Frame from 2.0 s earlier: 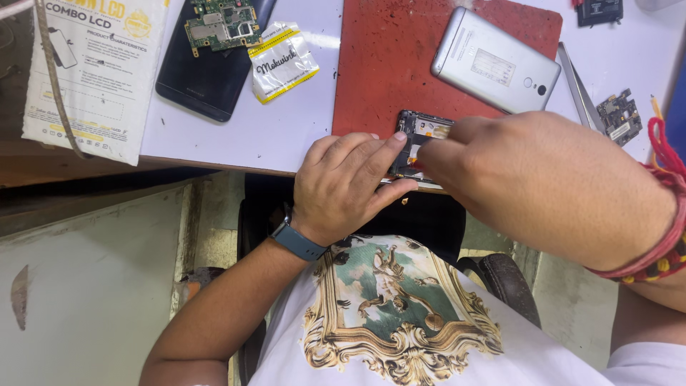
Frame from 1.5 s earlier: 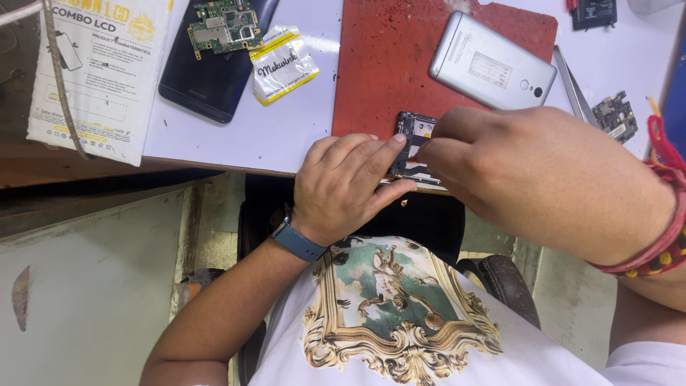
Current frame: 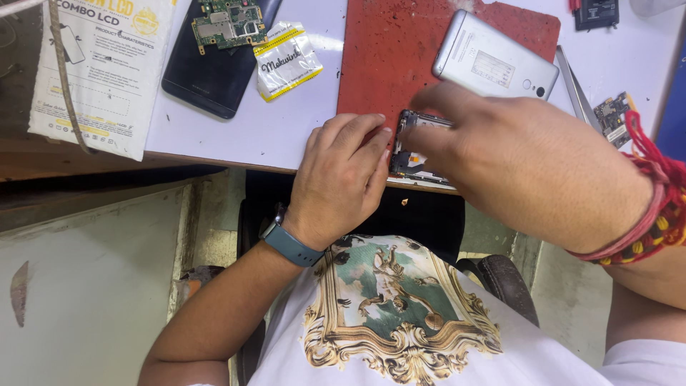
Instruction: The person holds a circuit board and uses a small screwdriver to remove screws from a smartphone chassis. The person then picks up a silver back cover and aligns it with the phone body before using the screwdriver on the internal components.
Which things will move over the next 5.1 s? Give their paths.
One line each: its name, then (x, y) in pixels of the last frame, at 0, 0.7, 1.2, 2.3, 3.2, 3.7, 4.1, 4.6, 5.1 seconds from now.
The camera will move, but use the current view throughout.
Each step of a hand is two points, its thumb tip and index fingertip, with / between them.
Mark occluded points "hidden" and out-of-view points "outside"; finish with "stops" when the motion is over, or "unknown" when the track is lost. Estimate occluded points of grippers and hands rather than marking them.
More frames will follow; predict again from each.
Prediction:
opened smartphone chassis: (424, 157) (424, 157) (424, 157) (424, 157) (424, 157) (454, 139) (426, 146) (457, 143) (428, 115)
small red screwdriver: (419, 146) (417, 142) (416, 138) (514, 181) (387, 169) (385, 179) (423, 159) (460, 135) (446, 115)
black plastic speaker module: (403, 143) (403, 143) (403, 143) (403, 143) hidden hidden (401, 141) (427, 126) (382, 102)
left hand: (385, 158)/(387, 131) (385, 159)/(388, 132) (387, 160)/(390, 137) (406, 191)/(400, 96) (402, 184)/(362, 78) (401, 176)/(355, 72) (407, 181)/(356, 73) (424, 183)/(380, 88) (393, 138)/(410, 134)
right hand: (440, 172)/(434, 142) (440, 167)/(439, 140) (437, 155)/(439, 131) (499, 194)/(489, 185) (408, 171)/(401, 124) (408, 185)/(399, 134) (416, 178)/(404, 93) (436, 189)/(447, 83) (411, 163)/(429, 55)

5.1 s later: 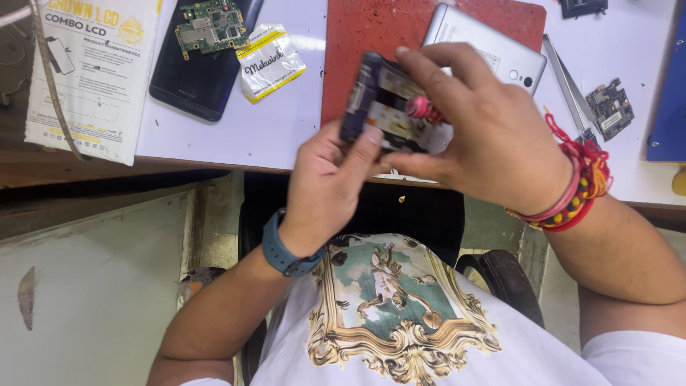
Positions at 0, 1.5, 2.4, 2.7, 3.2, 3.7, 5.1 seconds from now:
opened smartphone chassis: (402, 109) (399, 201) (414, 217) (417, 224) (411, 218) (399, 234) (397, 243)
small red screwdriver: (424, 109) (506, 134) (540, 227) (537, 245) (516, 189) (562, 131) (544, 148)
black plastic speaker module: (361, 99) (396, 141) (429, 218) (433, 227) (423, 203) (415, 182) (457, 133)
left hand: (375, 135)/(393, 130) (372, 159)/(406, 146) (380, 276)/(437, 175) (387, 286)/(441, 186) (374, 209)/(441, 184) (360, 156)/(446, 176) (371, 163)/(450, 208)
right hand: (394, 158)/(403, 50) (447, 185)/(491, 154) (445, 219)/(514, 213) (445, 230)/(507, 223) (443, 217)/(493, 191) (515, 152)/(528, 163) (473, 141)/(511, 159)

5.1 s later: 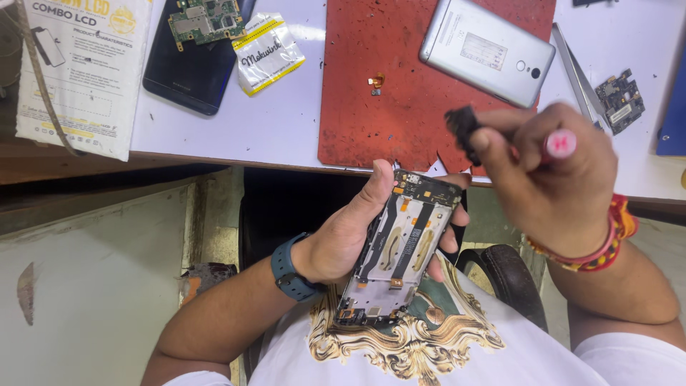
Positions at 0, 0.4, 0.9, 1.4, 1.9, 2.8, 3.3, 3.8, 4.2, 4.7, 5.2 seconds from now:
opened smartphone chassis: (399, 249) (405, 245) (400, 239) (406, 242) (359, 197) (398, 228) (398, 230) (398, 232) (401, 235) (418, 218) (431, 212)
small red screwdriver: (555, 148) (478, 111) (502, 178) (519, 170) (463, 128) (450, 202) (456, 214) (457, 224) (457, 230) (487, 228) (540, 212)
black plastic speaker module: (464, 131) (420, 128) (432, 124) (432, 124) (427, 122) (407, 166) (409, 172) (413, 176) (417, 180) (425, 179) (434, 212)
left hand: (373, 161)/(455, 208) (375, 160)/(466, 183) (370, 169)/(454, 171) (368, 162)/(455, 165) (283, 109)/(384, 99) (362, 146)/(439, 158) (366, 155)/(448, 172) (371, 155)/(450, 156) (379, 168)/(450, 156) (422, 193)/(429, 188) (438, 229)/(437, 200)
right hand: (480, 139)/(520, 159) (436, 128)/(484, 127) (445, 175)/(475, 176) (458, 171)/(479, 162) (438, 140)/(446, 118) (424, 184)/(420, 162) (424, 191)/(426, 170) (430, 193)/(429, 179) (432, 196)/(429, 181) (445, 195)/(445, 181) (462, 221)/(475, 186)

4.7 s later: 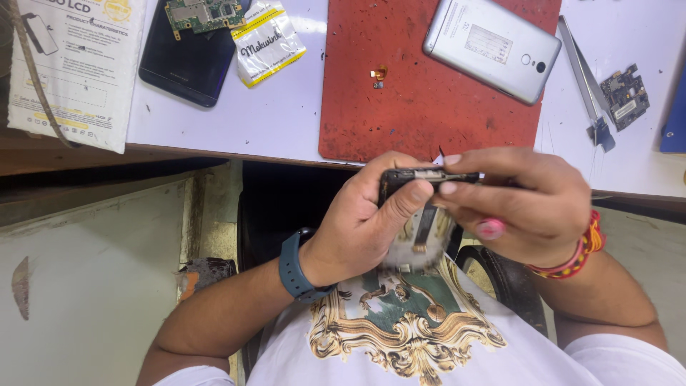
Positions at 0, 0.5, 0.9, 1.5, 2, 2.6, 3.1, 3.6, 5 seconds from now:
opened smartphone chassis: (420, 217) (435, 212) (441, 220) (431, 229) (434, 225) (430, 216) (423, 218) (421, 208) (441, 231)
small red screwdriver: (491, 228) (545, 213) (541, 230) (537, 240) (535, 249) (503, 262) (488, 266) (494, 238) (545, 258)
black plastic speaker module: (429, 177) (438, 211) (443, 221) (432, 231) (433, 228) (431, 220) (422, 221) (427, 191) hidden
left hand: (425, 191)/(431, 186) (442, 229)/(441, 200) (437, 237)/(437, 210) (444, 246)/(438, 222) (444, 246)/(443, 212) (441, 241)/(437, 204) (432, 233)/(427, 209) (433, 215)/(436, 171) (447, 242)/(434, 222)
right hand: (449, 194)/(450, 180) (465, 221)/(480, 185) (463, 232)/(481, 193) (454, 237)/(472, 207) (461, 231)/(495, 195) (457, 210)/(492, 206) (448, 217)/(474, 205) (449, 196)/(481, 178) (460, 238)/(468, 204)

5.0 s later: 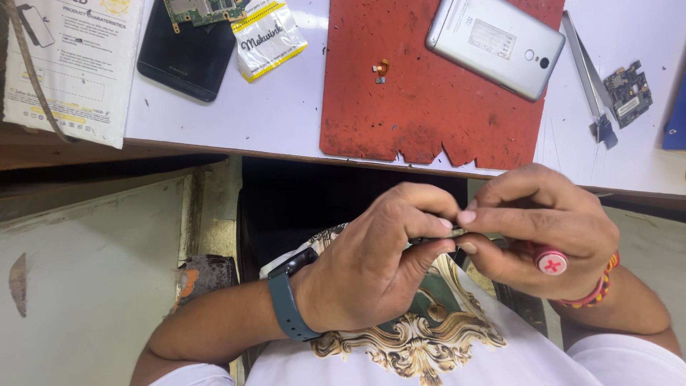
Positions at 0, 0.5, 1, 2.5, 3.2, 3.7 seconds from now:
opened smartphone chassis: (445, 233) (449, 228) (438, 208) (429, 232) stops
small red screwdriver: (550, 261) (545, 281) (561, 226) (503, 229) (490, 233) (486, 238)
left hand: (451, 245)/(438, 225) (451, 255)/(438, 248) (433, 227)/(420, 208) (438, 215)/(449, 175) (439, 218)/(452, 173) (437, 204)/(454, 179)
right hand: (463, 239)/(472, 205) (464, 245)/(469, 227) (473, 209)/(519, 176) (462, 202)/(470, 181) (458, 209)/(460, 186) (455, 218)/(455, 189)

